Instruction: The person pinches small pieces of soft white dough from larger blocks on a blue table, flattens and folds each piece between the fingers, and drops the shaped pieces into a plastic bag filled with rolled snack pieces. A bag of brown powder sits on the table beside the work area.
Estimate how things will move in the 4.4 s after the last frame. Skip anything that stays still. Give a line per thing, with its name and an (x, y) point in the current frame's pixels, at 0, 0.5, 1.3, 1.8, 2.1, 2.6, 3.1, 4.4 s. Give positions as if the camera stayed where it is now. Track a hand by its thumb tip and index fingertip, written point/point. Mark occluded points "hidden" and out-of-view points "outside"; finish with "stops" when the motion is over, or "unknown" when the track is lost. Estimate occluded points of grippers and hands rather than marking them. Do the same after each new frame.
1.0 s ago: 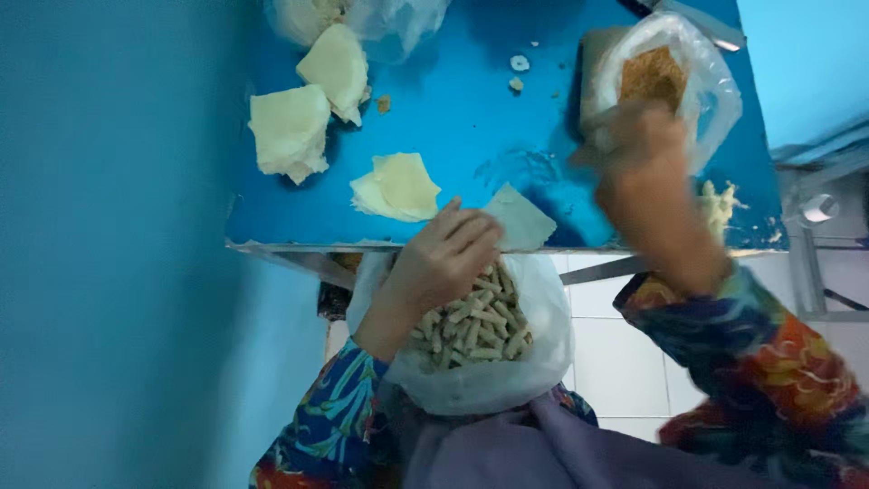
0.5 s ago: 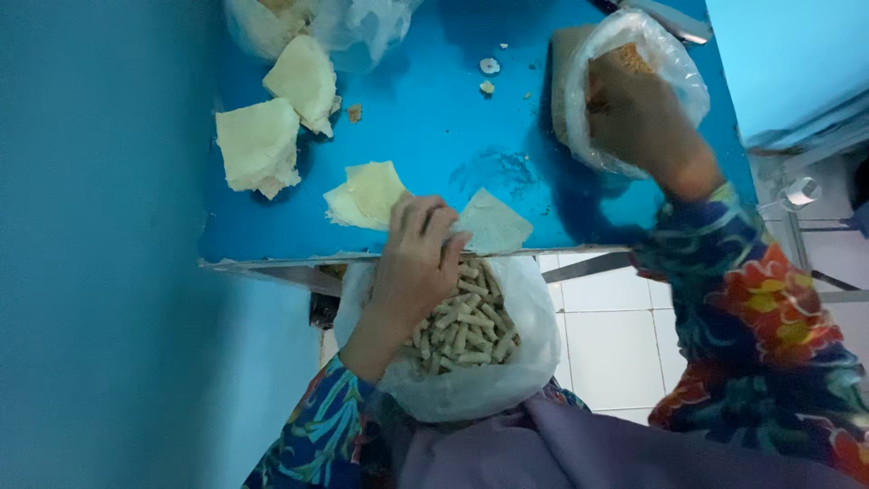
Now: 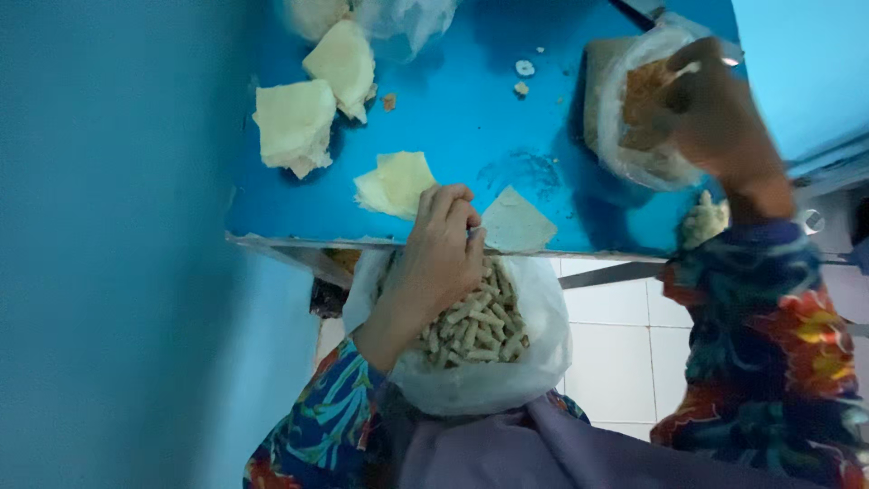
thin pale dough wrapper: (405, 181) (405, 181) (405, 181) (405, 181) (405, 181) (405, 181) (405, 181) (427, 182)
left hand: (481, 232)/(472, 227) (483, 230)/(473, 227) (502, 263)/(519, 240) (499, 238)/(509, 225) (498, 240)/(507, 218) (505, 211)/(494, 211) (504, 223)/(504, 217) (425, 150)/(417, 151)
right hand: (640, 106)/(671, 54) (520, 235)/(509, 197) (547, 237)/(544, 175) (535, 228)/(512, 166) (547, 230)/(524, 164) (536, 214)/(510, 140) (525, 227)/(514, 168) (536, 241)/(518, 164)

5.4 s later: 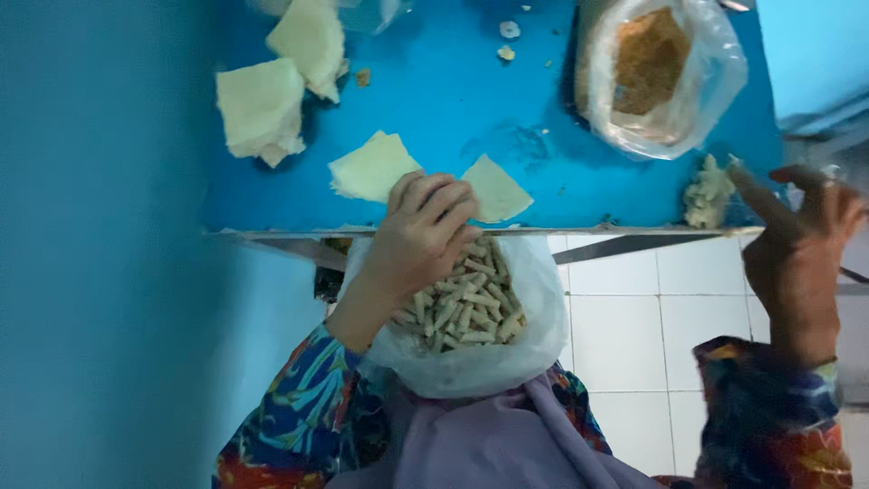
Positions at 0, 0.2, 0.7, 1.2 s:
right hand: (787, 217)/(739, 185) (773, 234)/(730, 193) (692, 175)/(649, 163) (534, 166)/(514, 138)

